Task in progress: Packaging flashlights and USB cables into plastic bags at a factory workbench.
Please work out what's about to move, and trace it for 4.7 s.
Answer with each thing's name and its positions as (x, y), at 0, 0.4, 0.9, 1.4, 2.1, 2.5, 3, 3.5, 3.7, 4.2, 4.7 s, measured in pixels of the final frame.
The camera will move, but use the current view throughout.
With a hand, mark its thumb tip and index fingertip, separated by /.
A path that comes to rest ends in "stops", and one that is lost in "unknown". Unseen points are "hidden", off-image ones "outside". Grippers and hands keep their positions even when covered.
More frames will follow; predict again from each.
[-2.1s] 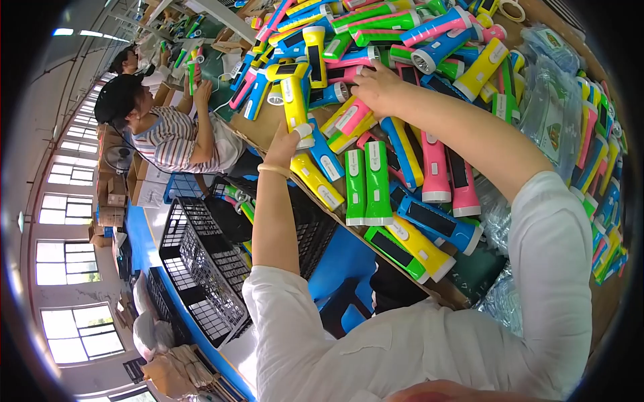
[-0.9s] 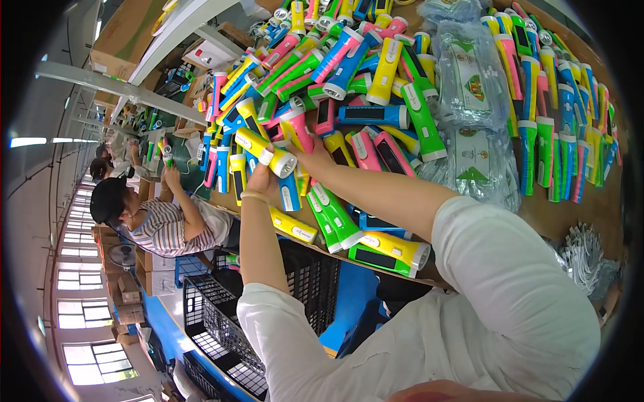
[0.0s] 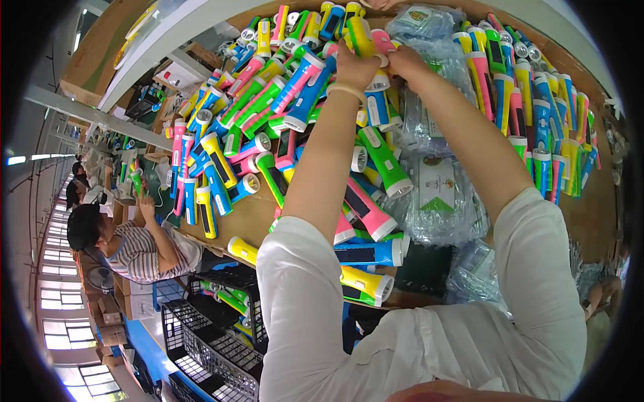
yellow flashlight: (243, 250) (243, 250) (256, 253) (272, 263) (285, 261) (281, 185) (300, 58) hidden hidden hidden hidden
pair of green flashlights: (293, 253) (293, 253) (293, 253) (299, 246) (306, 242) (314, 155) (330, 60) (311, 70) (311, 70) (311, 70) hidden
pair of pink and green flashlights: (364, 209) (364, 209) (344, 205) (336, 199) (340, 221) (354, 141) (372, 48) (338, 54) (338, 54) (338, 54) hidden
bunch of blue, yellow and pink flashlights: hidden hidden hidden hidden (220, 236) (220, 236) (220, 236) (220, 236) (220, 236) (239, 234) (245, 134)
green flashlight with black panel: hidden hidden (265, 204) (265, 204) (265, 204) (265, 204) (265, 204) (265, 204) (265, 204) (283, 244) (294, 130)
left hand: (378, 54)/(347, 40) (297, 123)/(263, 104) (262, 232)/(231, 232) (268, 230)/(273, 224) (293, 228)/(295, 215) (305, 137)/(292, 115) (312, 60)/(280, 53) (226, 157)/(210, 153) (246, 227)/(220, 211) (267, 231)/(232, 208) (288, 135)/(236, 119)
right hand: (384, 54)/(385, 55) (367, 68)/(361, 54) (346, 199)/(351, 158) (324, 189)/(333, 173) (312, 234)/(302, 208) (318, 137)/(307, 104) (328, 32)/(339, 35) (355, 46)/(351, 23) (339, 147)/(317, 121) (289, 226)/(282, 225) (321, 118)/(305, 109)

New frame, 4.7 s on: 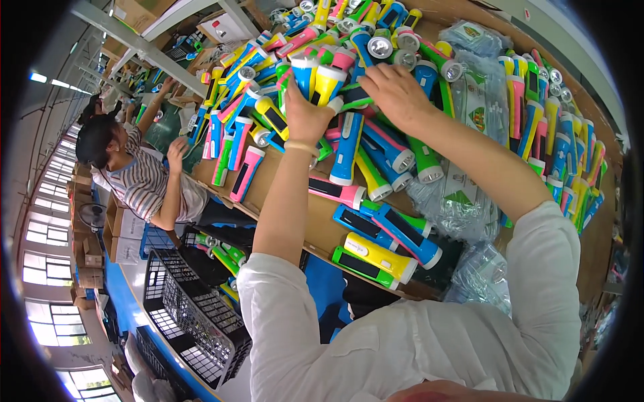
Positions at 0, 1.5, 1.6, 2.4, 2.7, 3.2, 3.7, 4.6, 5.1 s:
stack of clear plastic bags: (480, 278) (499, 303) (499, 304) (502, 302) (493, 300) (492, 291) stops
left hand: (340, 102)/(294, 75) (379, 277)/(398, 251) (380, 273)/(400, 246) (497, 272)/(509, 262) (487, 281)/(493, 276) (487, 288)/(496, 279) (481, 286)/(488, 282) (465, 289)/(468, 282) (463, 295)/(471, 291)
right hand: (378, 94)/(366, 82) (501, 277)/(508, 253) (505, 277)/(513, 255) (508, 286)/(513, 275) (502, 290)/(509, 280) (498, 293)/(505, 285) (499, 290)/(504, 287) (485, 295)/(484, 292) (520, 278)/(520, 272)

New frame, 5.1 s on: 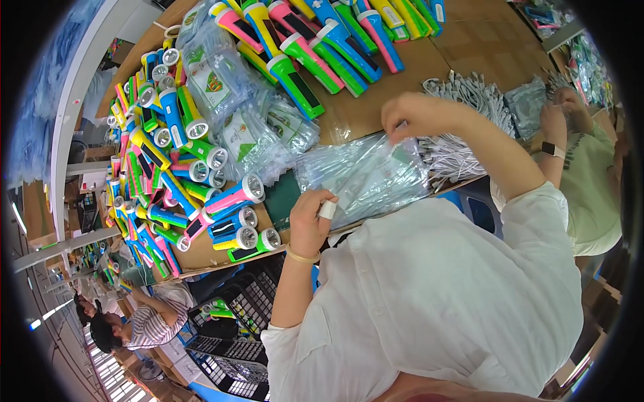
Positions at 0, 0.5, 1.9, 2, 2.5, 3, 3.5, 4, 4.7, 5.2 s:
pink and blue flashlight: (380, 40) (379, 46) (377, 179) (376, 180) (376, 181) (370, 192) (376, 183) (387, 133) hidden hidden
clear plastic bag: (364, 179) (369, 177) (374, 176) (373, 177) (373, 179) (367, 189) (369, 181) (373, 123) hidden hidden
white USB cable: hidden hidden (455, 61) (444, 64) (376, 169) (365, 177) (368, 174) (389, 110) hidden hidden
left hand: (333, 204)/(333, 196) (362, 210)/(367, 203) (343, 193)/(336, 190) (343, 194)/(336, 191) (336, 193)/(330, 187) (334, 198)/(329, 190) (315, 202)/(316, 199) (331, 187)/(328, 172) (331, 188)/(331, 178) (334, 193)/(334, 185)
right hand: (390, 134)/(386, 128) (378, 58)/(377, 44) (461, 66)/(459, 75) (460, 67)/(459, 83) (397, 145)/(411, 149) (350, 190)/(354, 182) (405, 161)/(405, 152) (428, 97)/(424, 97) (417, 20)/(412, 8) (362, 177)/(360, 172)

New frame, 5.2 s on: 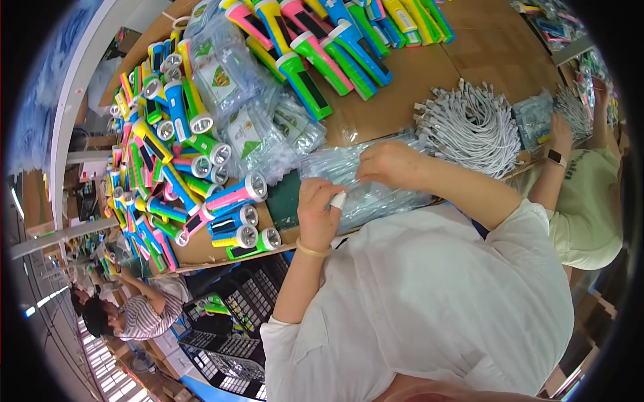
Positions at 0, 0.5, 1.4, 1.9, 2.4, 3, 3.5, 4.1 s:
blue and green flashlight: (362, 52) (362, 52) (363, 55) (359, 175) (369, 197) (379, 191) (380, 191) (368, 196)
clear plastic bag: (366, 184) (362, 193) (371, 181) (378, 196) (374, 193) (375, 185) (376, 186) (370, 195)
white USB cable: hidden hidden hidden hidden hidden (490, 93) (406, 133) (363, 177)
left hand: (337, 196)/(338, 189) (327, 203)/(323, 196) (370, 221)/(380, 216) (357, 209)/(358, 206) (337, 201)/(336, 197) (337, 203)/(333, 198) (341, 206)/(336, 201) (325, 201)/(318, 197)
right hand: (366, 181)/(365, 176) (350, 196)/(337, 198) (352, 55)/(361, 26) (367, 187)/(355, 157) (393, 172)/(386, 160) (498, 100)/(497, 101) (421, 137)/(433, 139) (372, 177)/(371, 169)

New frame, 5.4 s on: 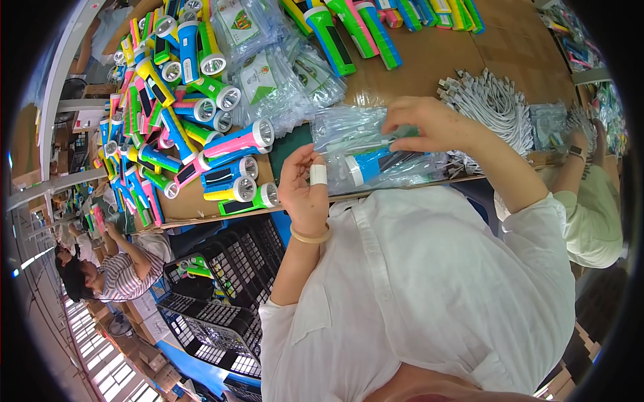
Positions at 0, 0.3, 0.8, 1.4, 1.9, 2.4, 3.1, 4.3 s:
blue and green flashlight: (383, 161) (377, 165) (385, 164) (385, 164) (374, 136) (388, 77) (421, 59) hidden
clear plastic bag: (380, 163) (379, 167) (386, 168) (388, 168) (370, 135) (402, 86) (434, 68) hidden
white USB cable: hidden hidden hidden hidden (379, 126) (415, 92) (441, 66) hidden
left hand: (320, 162)/(308, 145) (338, 166)/(338, 154) (354, 171)/(362, 162) (357, 163)/(361, 155) (335, 140)/(304, 116) (346, 120)/(309, 79) (346, 85)/(335, 59) (355, 146)/(357, 138)
right hand: (397, 141)/(396, 133) (388, 149)/(389, 142) (389, 154)/(390, 149) (380, 158)/(381, 150) (398, 138)/(398, 136) (404, 136)/(397, 113) (432, 114)/(430, 101) (375, 143)/(371, 135)

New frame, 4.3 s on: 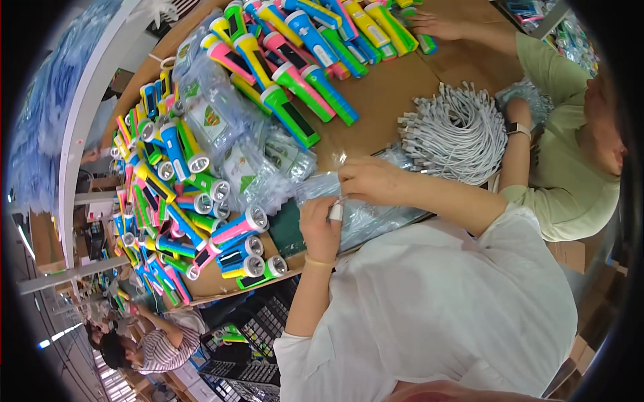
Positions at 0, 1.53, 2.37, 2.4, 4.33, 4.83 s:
green and blue flashlight: (330, 93) (328, 99) (360, 219) (361, 220) (370, 208) (368, 206)
white USB cable: hidden hidden hidden hidden (414, 112) (437, 82)
left hand: (337, 208)/(336, 200) (352, 236)/(355, 231) (350, 233)/(349, 228) (351, 231)/(350, 228) (344, 228)/(337, 223) (343, 222)/(338, 218)
right hand: (353, 200)/(347, 194) (327, 94)/(324, 86) (384, 209)/(370, 200) (383, 212)/(369, 203) (435, 81)/(438, 94) (442, 36)/(456, 50)

